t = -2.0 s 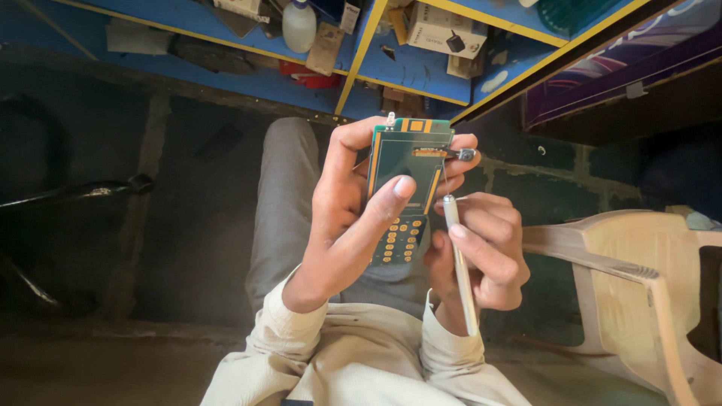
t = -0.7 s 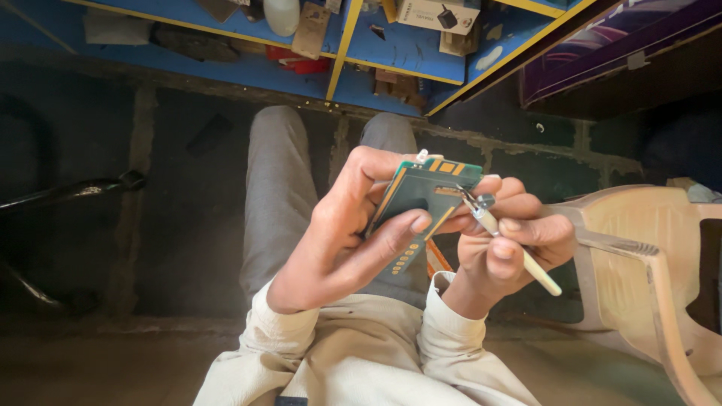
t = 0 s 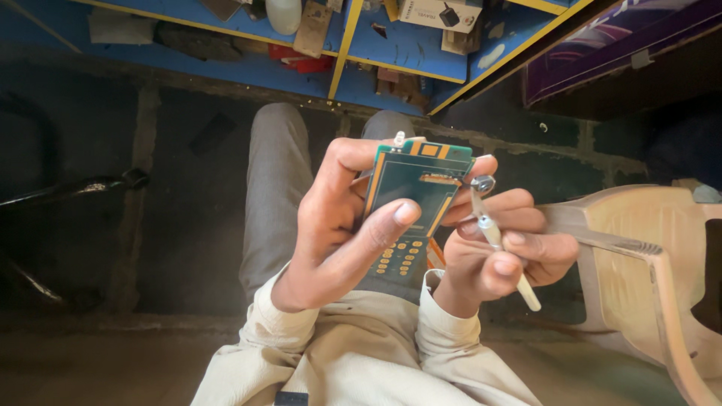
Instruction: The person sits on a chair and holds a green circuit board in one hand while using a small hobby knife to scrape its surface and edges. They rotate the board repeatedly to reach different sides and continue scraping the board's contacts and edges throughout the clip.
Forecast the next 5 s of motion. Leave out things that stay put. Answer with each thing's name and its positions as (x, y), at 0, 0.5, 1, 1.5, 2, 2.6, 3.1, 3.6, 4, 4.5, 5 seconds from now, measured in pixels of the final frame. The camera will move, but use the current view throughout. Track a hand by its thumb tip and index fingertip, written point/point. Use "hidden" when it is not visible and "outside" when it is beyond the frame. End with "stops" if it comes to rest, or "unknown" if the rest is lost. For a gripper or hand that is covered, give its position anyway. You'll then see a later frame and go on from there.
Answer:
green circuit board: (411, 201) (417, 197) (423, 195) (424, 201) (427, 206) (417, 196) (412, 194) (415, 194) (414, 189) (439, 201) (431, 188)
silver hobby knife: (503, 248) (496, 246) (499, 238) (489, 235) (486, 240) (482, 234) (477, 241) (480, 237) (479, 224) (468, 228) (482, 217)
small camera module with ribbon: (483, 184) (487, 180) (487, 182) (484, 188) (485, 198) (477, 186) (469, 177) (473, 175) (469, 170) hidden hidden
left hand: (405, 210)/(399, 168) (410, 206)/(402, 168) (415, 213)/(407, 172) (418, 219)/(409, 179) (420, 225)/(412, 186) (411, 204)/(432, 151) (401, 200)/(420, 141) (406, 200)/(428, 138) (405, 197)/(426, 141) (428, 214)/(450, 159) (423, 187)/(439, 130)
right hand: (506, 266)/(515, 239) (499, 257)/(507, 230) (498, 245)/(507, 225) (486, 246)/(493, 229) (488, 253)/(494, 233) (505, 254)/(498, 224) (506, 272)/(496, 240) (510, 265)/(495, 236) (503, 230)/(493, 220) (501, 245)/(483, 230) (516, 247)/(484, 220)

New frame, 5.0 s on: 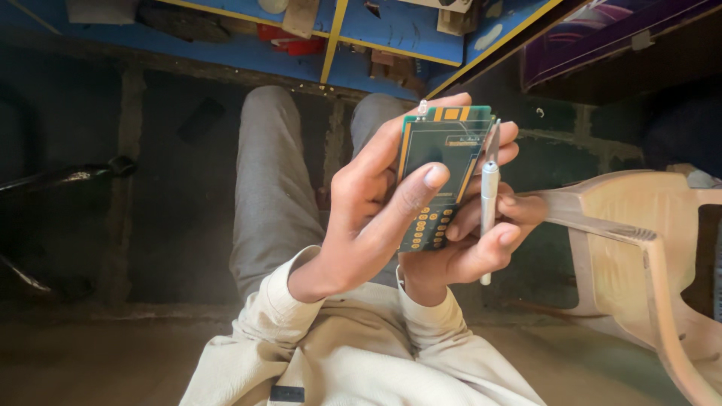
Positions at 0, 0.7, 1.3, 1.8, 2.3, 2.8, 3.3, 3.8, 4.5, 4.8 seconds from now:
green circuit board: (438, 169) (428, 155) (341, 135) (327, 132) (288, 131) (275, 140) (307, 147) (315, 153) (289, 138) (293, 141)
silver hobby knife: (489, 201) (476, 179) (374, 161) (361, 160) (328, 158) (316, 168) (338, 172) (345, 179) (323, 161) (325, 164)
small camera module with ribbon: hidden hidden hidden hidden hidden (436, 86) (429, 162) (485, 181) (436, 178) (540, 339)
left hand: (429, 168)/(446, 107) (444, 177)/(458, 121) (369, 123)/(367, 72) (357, 119)/(352, 70) (313, 114)/(304, 61) (296, 119)/(289, 62) (335, 127)/(334, 74) (341, 134)/(343, 83) (312, 117)/(309, 70) (317, 119)/(315, 73)
right hand: (524, 230)/(490, 204) (449, 195)/(447, 202) (374, 300)/(355, 286) (351, 277)/(340, 268) (335, 276)/(329, 271) (454, 94)/(470, 90) (424, 168)/(458, 154) (487, 175)/(479, 159) (425, 186)/(430, 172) (493, 318)/(533, 246)

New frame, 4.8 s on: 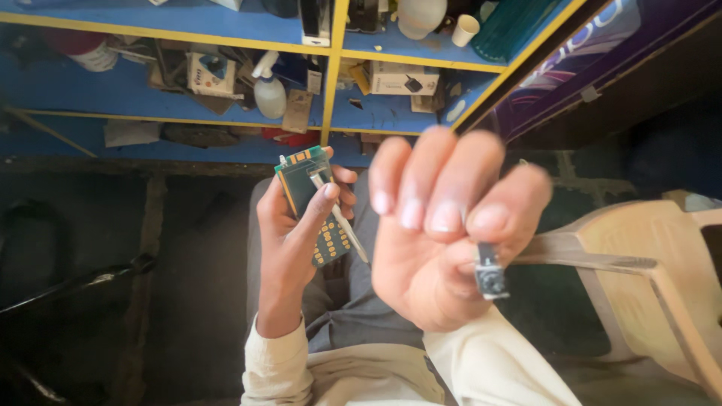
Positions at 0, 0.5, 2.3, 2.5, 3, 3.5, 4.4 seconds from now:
green circuit board: (315, 206) (315, 201) (309, 206) (303, 195) (327, 209) (326, 226) (323, 234)
silver hobby knife: (342, 221) (325, 178) (336, 218) (336, 205) (540, 214) (441, 292) (391, 316)
left hand: (332, 187)/(327, 155) (336, 185)/(331, 167) (323, 184)/(315, 156) (328, 190)/(312, 156) (305, 185)/(332, 140) (319, 219)/(328, 146) (273, 227)/(324, 168)
right hand: (460, 268)/(478, 227) (576, 193)/(553, 154) (378, 64)/(370, 101) (349, 217)/(355, 193) (510, 211)/(488, 226) (437, 310)/(434, 282) (381, 319)/(389, 300)

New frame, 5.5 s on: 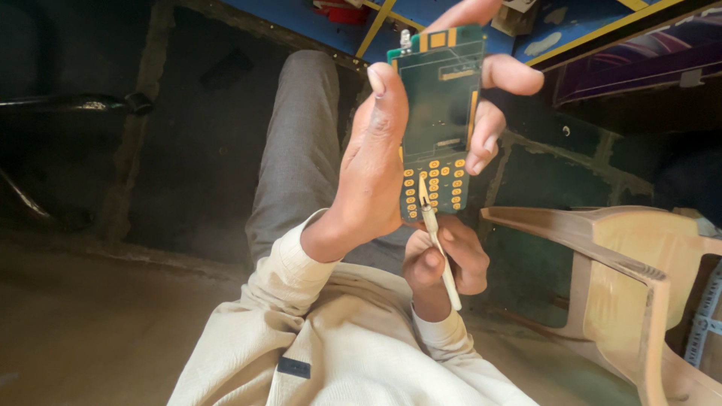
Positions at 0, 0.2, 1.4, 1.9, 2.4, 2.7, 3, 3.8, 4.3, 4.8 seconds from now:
green circuit board: (437, 124) (439, 125) (437, 130) (445, 124) (484, 120) (482, 113) (482, 107) (487, 116) (490, 121) (532, 153)
silver hobby knife: (439, 246) (442, 244) (441, 247) (467, 246) (558, 206) (574, 134) (567, 110) (589, 112) (594, 121) (632, 123)
left hand: (371, 78)/(466, 34) (373, 82)/(464, 37) (370, 99)/(469, 56) (391, 100)/(492, 33) (511, 168)/(519, 33) (511, 147)/(503, 31) (494, 136)/(499, 33) (503, 129)/(509, 78) (516, 134)/(522, 79) (503, 141)/(537, 119)
right hand: (437, 262)/(449, 237) (441, 258)/(453, 234) (436, 266)/(452, 239) (453, 247)/(477, 235) (566, 248)/(590, 196) (564, 155)/(577, 109) (538, 101)/(545, 82) (555, 109)/(566, 87) (557, 108)/(581, 102) (578, 136)/(610, 112)

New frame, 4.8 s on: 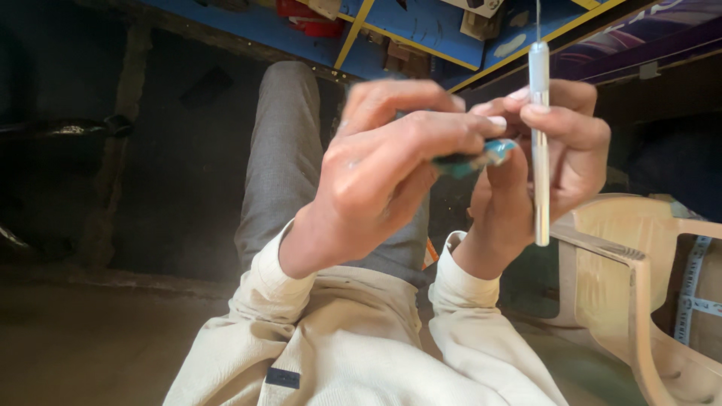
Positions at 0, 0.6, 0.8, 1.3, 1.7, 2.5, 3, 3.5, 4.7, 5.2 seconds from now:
green circuit board: (465, 160) (401, 108) (453, 81) (358, 87) (356, 107) (444, 123) (421, 129) (428, 131) (257, 132) (260, 149)
silver hobby knife: (540, 130) (510, 151) (540, 130) (470, 175) (475, 195) (512, 222) (491, 226) (490, 227) (423, 250) (416, 246)
left hand: (443, 151)/(462, 131) (444, 177)/(462, 159) (460, 174)/(431, 80) (405, 113)/(447, 73) (383, 118)/(457, 121) (465, 192)/(499, 192) (446, 178)/(474, 205) (464, 193)/(475, 208) (332, 159)/(377, 107) (340, 173)/(392, 130)
right hand: (498, 143)/(525, 121) (506, 158)/(510, 146) (532, 142)/(543, 134) (456, 182)/(475, 171) (455, 203)/(453, 175) (507, 196)/(508, 181) (447, 240)/(451, 236) (438, 244)/(453, 205) (418, 263)/(435, 222) (411, 244)/(430, 218)

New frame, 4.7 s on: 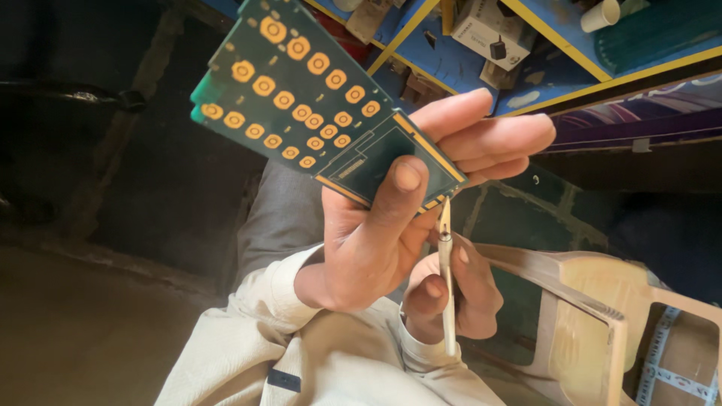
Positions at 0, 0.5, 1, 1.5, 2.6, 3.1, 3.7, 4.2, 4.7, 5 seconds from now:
green circuit board: (329, 122) (321, 140) (321, 167) (328, 175) (441, 163) (396, 173) (388, 142) (366, 148) (360, 150) (368, 153)
silver hobby knife: (447, 276) (440, 271) (429, 274) (431, 283) (475, 295) (473, 223) (471, 236) (408, 264) (403, 270) (408, 272)
left hand: (404, 163)/(453, 121) (400, 180)/(458, 148) (391, 192)/(433, 189) (405, 219)/(459, 198) (419, 199)/(463, 178) (417, 158)/(432, 152) (361, 135)/(410, 100) (322, 140)/(387, 100) (312, 142)/(391, 113) (330, 146)/(409, 124)
right hand: (441, 289)/(463, 250) (435, 269)/(459, 246) (422, 273)/(439, 260) (426, 277)/(444, 275) (452, 293)/(477, 274) (451, 206)/(465, 190) (447, 227)/(471, 217) (395, 262)/(412, 255) (395, 275)/(415, 264) (402, 277)/(416, 266)

